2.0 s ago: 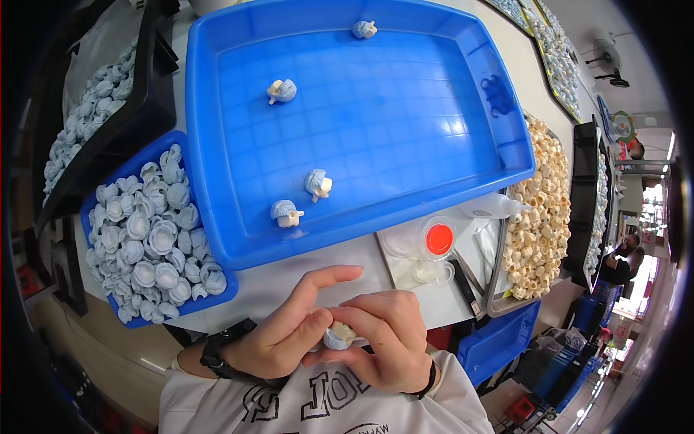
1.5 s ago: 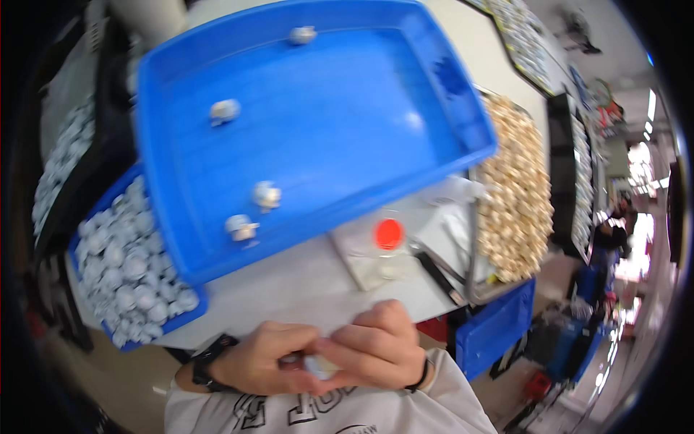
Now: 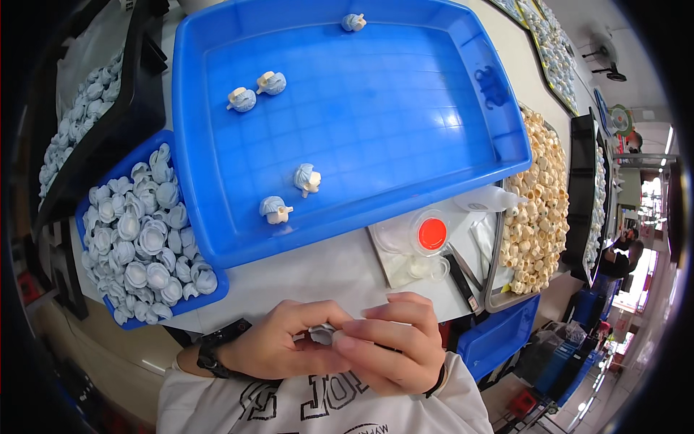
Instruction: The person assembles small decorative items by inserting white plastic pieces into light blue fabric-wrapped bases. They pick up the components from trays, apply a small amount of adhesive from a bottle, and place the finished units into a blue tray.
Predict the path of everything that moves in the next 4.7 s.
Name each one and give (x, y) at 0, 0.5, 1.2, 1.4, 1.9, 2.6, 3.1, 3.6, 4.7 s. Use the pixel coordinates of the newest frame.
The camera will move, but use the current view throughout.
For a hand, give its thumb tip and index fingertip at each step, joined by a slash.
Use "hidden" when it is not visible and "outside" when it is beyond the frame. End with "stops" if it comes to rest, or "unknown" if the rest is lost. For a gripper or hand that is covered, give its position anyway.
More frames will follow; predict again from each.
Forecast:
white glue bottle: (486, 200) (486, 200) (486, 200) (486, 200) (486, 200) (486, 200) (486, 200) (486, 200) (488, 287)
light blue shell base: (321, 335) (345, 320) (351, 324) (353, 322) (350, 326) (347, 351) (329, 322) (241, 147) (241, 147)
cream plastic face piece: (338, 339) (459, 277) (445, 276) (446, 280) (363, 332) (351, 346) (341, 313) (233, 151) (233, 151)
left hand: (349, 366)/(356, 334) (335, 331)/(367, 295) (341, 345)/(359, 306) (339, 344)/(349, 305) (338, 347)/(345, 305) (328, 353)/(340, 295) (308, 306)/(349, 316) (270, 417)/(294, 366) (102, 294)/(81, 263)
right hand: (348, 351)/(343, 338) (460, 295)/(472, 269) (447, 291)/(453, 274) (445, 294)/(456, 277) (372, 338)/(373, 323) (331, 360)/(346, 323) (363, 385)/(390, 322) (510, 266)/(533, 233) (473, 310)/(478, 262)

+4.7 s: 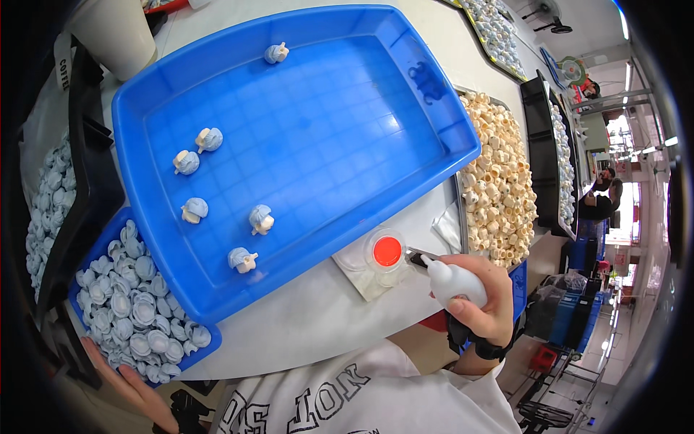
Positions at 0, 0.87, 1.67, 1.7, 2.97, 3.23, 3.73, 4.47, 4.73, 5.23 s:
white glue bottle: (457, 284) (463, 301) (460, 300) (460, 300) (452, 285) (450, 286) (449, 285) (450, 286) (449, 287) (441, 219)
left hand: (115, 364)/(88, 340) (107, 356)/(84, 335) stops
right hand: (449, 305)/(445, 259) (458, 314)/(454, 280) (453, 313)/(449, 281) (453, 313)/(449, 281) (450, 294)/(447, 253) (450, 295)/(445, 255) (447, 295)/(445, 255) (446, 295)/(446, 255) (446, 295)/(445, 254) (443, 230)/(451, 203)

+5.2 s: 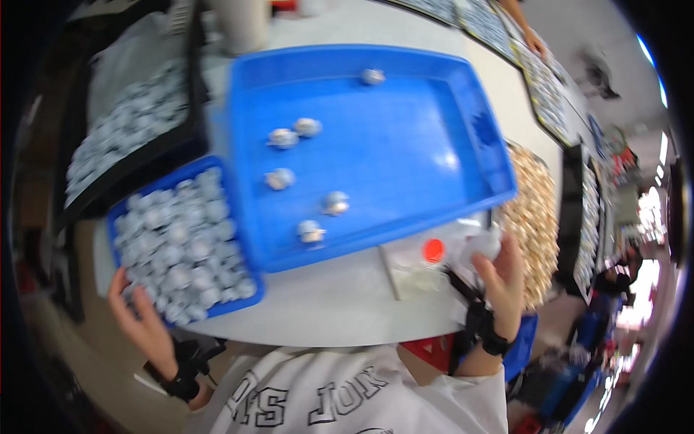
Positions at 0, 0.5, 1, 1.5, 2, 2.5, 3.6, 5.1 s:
handful of light blue shell bases: hidden hidden (140, 305) (134, 315) (127, 319) (121, 314) (225, 403) (314, 322)
left hand: (136, 289)/(122, 270) (163, 295)/(128, 277) (148, 291)/(130, 283) (131, 291)/(125, 285) (119, 294)/(105, 286) (114, 290)/(107, 280) (195, 392)/(186, 384) (303, 286)/(343, 284)
right hand: (475, 260)/(486, 238) (479, 256)/(489, 226) (484, 300)/(498, 272) (470, 304)/(477, 283) (472, 298)/(476, 279) (421, 370)/(421, 337) (335, 422)/(321, 378) (507, 303)/(516, 296)

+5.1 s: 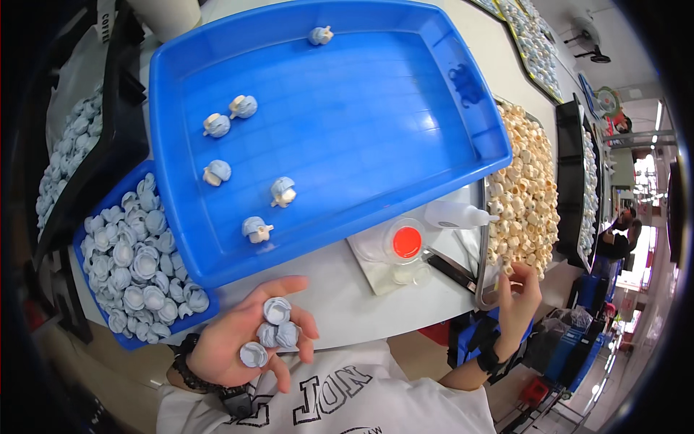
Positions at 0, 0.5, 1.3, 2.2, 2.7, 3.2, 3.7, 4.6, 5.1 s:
handful of light blue shell bases: (272, 332) (285, 345) (280, 345) (273, 340) (270, 337) (271, 336) (276, 339) (266, 325) (286, 349)
light blue shell base: hidden (310, 350) (311, 346) (311, 340) (308, 342) (321, 346) (326, 353) (279, 212) (228, 68)
cream plastic face piece: (510, 270) (342, 369) (433, 333) (430, 280) (433, 283) (345, 358) (332, 355) (269, 200) (229, 75)
left hand: (252, 294)/(302, 282) (314, 365)/(328, 341) (315, 366)/(326, 330) (299, 346)/(323, 323) (306, 357)/(316, 313) (312, 363)/(314, 327) (316, 360)/(319, 309) (240, 254)/(318, 245) (285, 351)/(315, 306)
right hand: (504, 276)/(513, 268) (331, 378)/(329, 349) (420, 331)/(442, 312) (433, 290)/(435, 270) (435, 295)/(442, 276) (344, 355)/(347, 349) (321, 363)/(317, 329) unknown

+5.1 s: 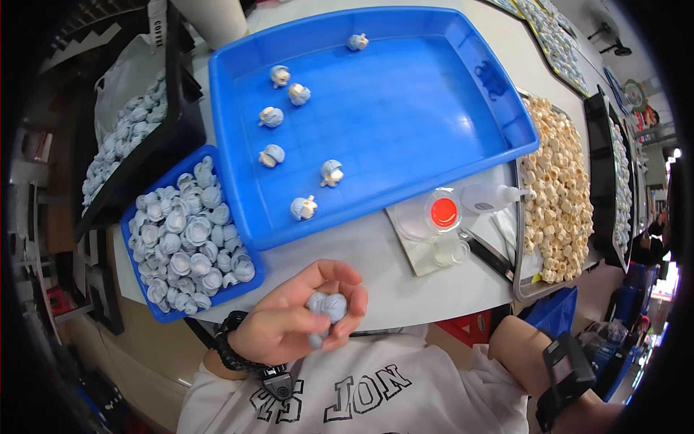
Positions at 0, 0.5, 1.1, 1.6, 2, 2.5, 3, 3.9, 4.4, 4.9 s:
handful of light blue shell bases: (325, 312) (327, 303) (323, 312) (332, 332) (331, 326) (341, 323) (336, 318) (325, 306) (323, 308) (330, 310)
light blue shell base: hidden hidden (360, 306) (356, 315) (352, 321) (366, 320) (365, 308) stops
cream plastic face piece: hidden hidden (532, 255) (520, 262) (505, 270) (468, 287) (462, 252) (441, 294) (378, 311) (374, 311)
left hand: (324, 312)/(357, 273) (317, 277)/(346, 304) (357, 334)/(369, 306) (350, 351)/(377, 332) (345, 340)/(369, 328) (362, 331)/(383, 320) (361, 331)/(382, 308) (355, 333)/(361, 299) (358, 341)/(361, 304) (363, 326)/(367, 275)

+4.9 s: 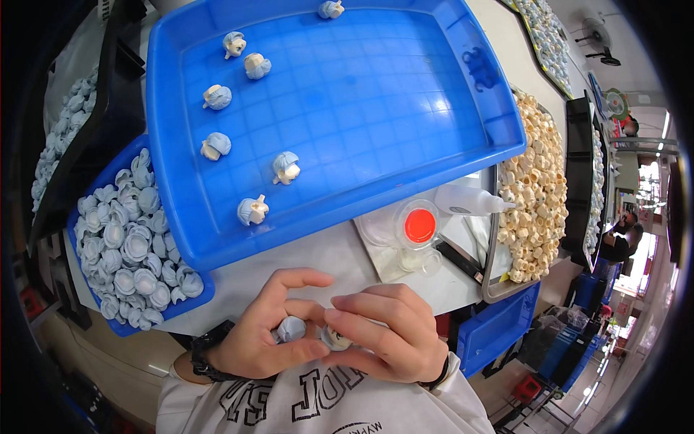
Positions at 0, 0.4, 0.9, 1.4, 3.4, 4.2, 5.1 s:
handful of light blue shell bases: (290, 330) (293, 338) (296, 345) (293, 308) (297, 346) (294, 350) (285, 334)
light blue shell base: (332, 339) (344, 351) (324, 347) (202, 167) stops
cream plastic face piece: (338, 336) (352, 349) (333, 343) (205, 159) stops
light blue shell base: hidden hidden hidden hidden (332, 344) (343, 358) (333, 335)
cream plastic face piece: hidden hidden hidden (518, 275) (438, 327) (439, 271) (440, 298)
left hand: (327, 348)/(328, 287) (333, 361)/(340, 320) (326, 358)/(320, 345) (292, 324)/(319, 294) (331, 355)/(350, 337) (335, 378)/(354, 343) (324, 352)/(331, 312)
right hand: (328, 351)/(337, 313) (336, 362)/(351, 333) (369, 359)/(396, 304) (513, 275)/(523, 271) (424, 329)/(436, 312) (433, 285)/(448, 262) (414, 317)/(447, 291)

